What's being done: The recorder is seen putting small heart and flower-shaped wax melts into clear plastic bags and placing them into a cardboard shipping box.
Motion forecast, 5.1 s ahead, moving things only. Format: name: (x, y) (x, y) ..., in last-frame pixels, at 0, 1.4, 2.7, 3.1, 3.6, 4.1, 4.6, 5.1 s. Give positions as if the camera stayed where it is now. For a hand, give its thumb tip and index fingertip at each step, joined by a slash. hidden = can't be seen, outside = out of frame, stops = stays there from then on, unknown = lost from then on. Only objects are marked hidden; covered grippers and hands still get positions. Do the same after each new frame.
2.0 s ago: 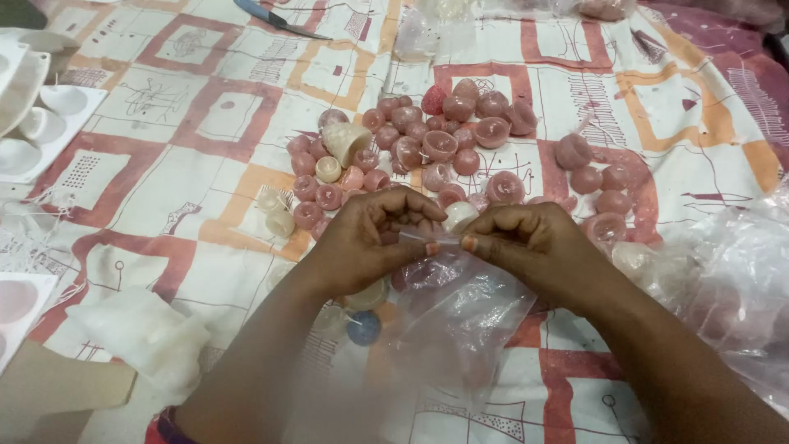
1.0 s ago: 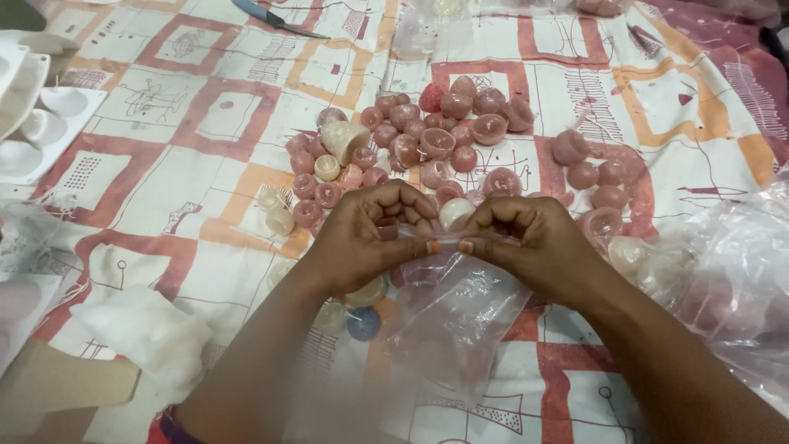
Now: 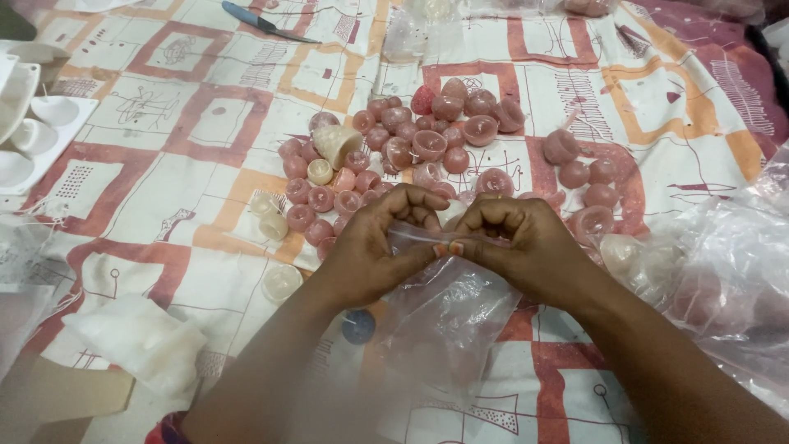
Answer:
small clear zip bag: (444, 314) (444, 316) (435, 312) (433, 313) (434, 320) (430, 314) (427, 313) (421, 315)
left hand: (442, 254)/(445, 209) (441, 247)/(435, 216) (431, 248)/(434, 210) (424, 249)/(425, 208) (438, 259)/(441, 221) (423, 252)/(420, 242) (425, 250)/(416, 242) (419, 248)/(418, 236)
right hand: (452, 250)/(451, 246) (451, 251)/(456, 255) (451, 252)/(450, 245) (455, 251)/(456, 244) (453, 254)/(456, 249) (456, 249)/(460, 240) stops

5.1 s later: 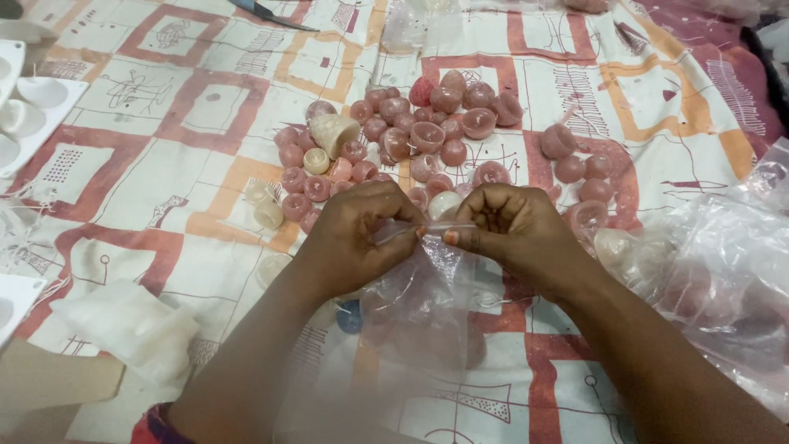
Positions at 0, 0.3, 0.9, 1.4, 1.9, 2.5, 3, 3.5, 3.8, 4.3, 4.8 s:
left hand: (416, 241)/(416, 229) (421, 241)/(415, 230) (422, 244)/(418, 231) (431, 241)/(420, 225) (423, 235)/(411, 222) (422, 238)/(412, 227) (423, 236)/(417, 221) (425, 232)/(417, 221) (415, 230)/(405, 221) (420, 231)/(410, 216) (422, 242)/(395, 230)

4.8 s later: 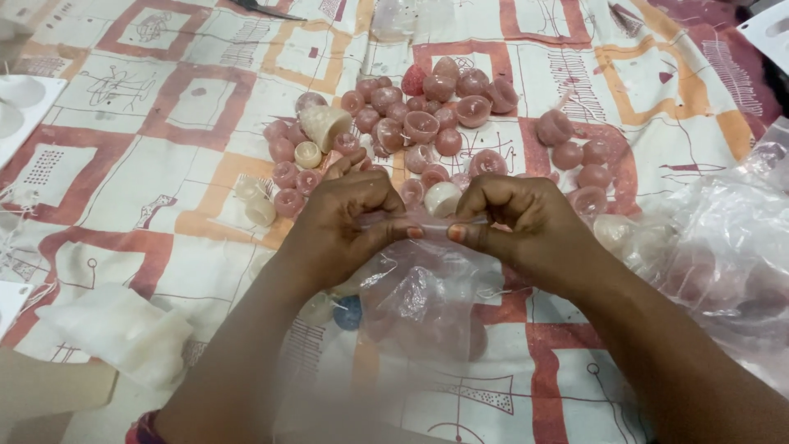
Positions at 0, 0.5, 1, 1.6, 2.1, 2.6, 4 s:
small clear zip bag: (419, 302) (429, 279) (429, 284) (428, 286) (424, 295) (429, 287) (665, 320)
left hand: (418, 236)/(390, 225) (386, 217)/(378, 207) (387, 220)/(374, 213) (403, 233)/(397, 217) (408, 236)/(403, 228) (390, 231)/(380, 228) (674, 344)/(640, 216)
right hand: (454, 236)/(461, 237) (473, 212)/(476, 213) (459, 225)/(467, 226) (452, 231)/(455, 224) (452, 250)/(461, 242) (484, 284)/(476, 260) (698, 368)/(692, 338)

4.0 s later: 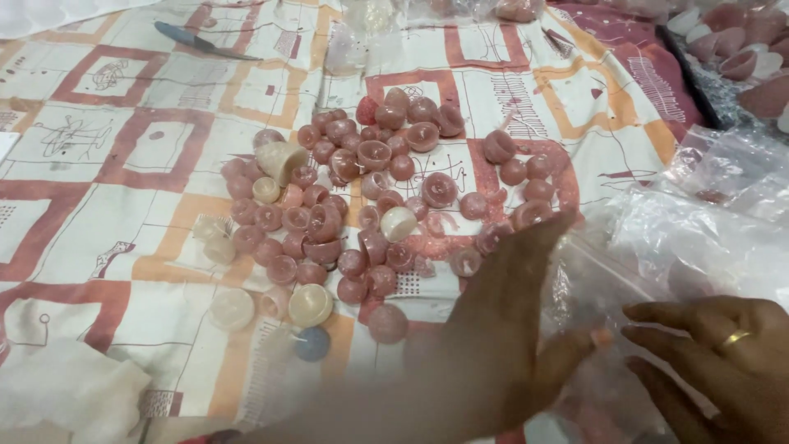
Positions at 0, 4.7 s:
small clear zip bag: (604, 314) (541, 369)
pile of pink and white wax melts: (367, 203) (390, 199)
left hand: (602, 338)/(563, 222) (300, 142)/(309, 116)

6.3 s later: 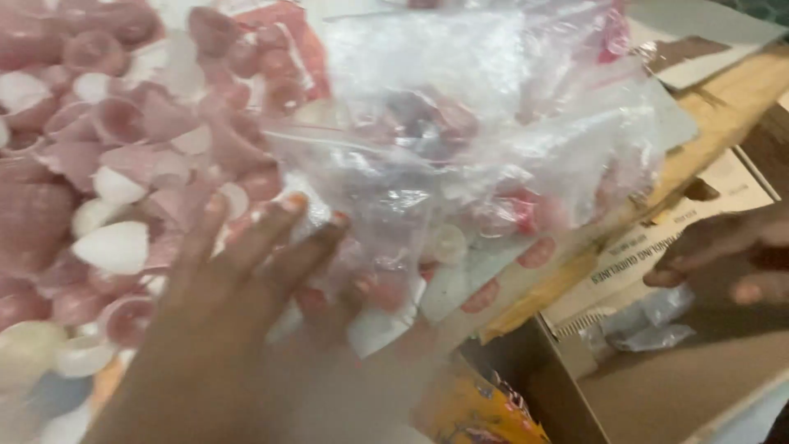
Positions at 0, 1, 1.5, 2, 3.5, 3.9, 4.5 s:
bunch of clear plastic bags: (647, 321) (647, 321) (752, 272) (768, 177) outside (98, 294) (229, 275)
left hand: (355, 356)/(362, 284) (329, 251)/(358, 226) unknown
right hand: (727, 296)/(670, 273) (594, 259)/(657, 250) (643, 270)/(670, 271) (688, 202)/(693, 206) (181, 280)/(84, 260) (196, 105)/(169, 76) (50, 75)/(41, 49)

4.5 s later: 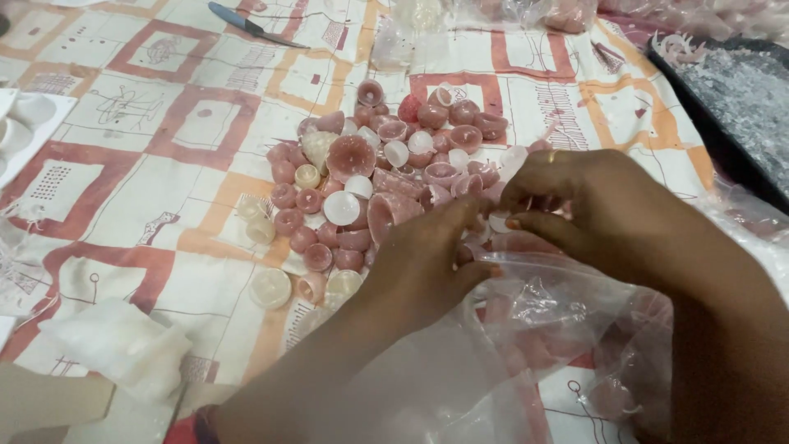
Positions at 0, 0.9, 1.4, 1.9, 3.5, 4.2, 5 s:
small clear zip bag: (573, 318) (497, 240) (501, 206) (534, 235) hidden hidden hidden
crinkled clear zip bag: hidden hidden hidden hidden hidden (502, 225) (523, 295)
left hand: (493, 260)/(490, 216) (440, 192)/(428, 150) (478, 224)/(482, 228) (479, 207)/(454, 163) (516, 330)/(526, 306) (461, 207)/(442, 158) (481, 243)/(475, 196)
right hand: (509, 231)/(509, 207) (537, 202)/(539, 190) (607, 166)/(638, 108) (585, 275)/(616, 200) (568, 389)/(552, 369) (537, 159)/(515, 180) (522, 232)/(520, 234)

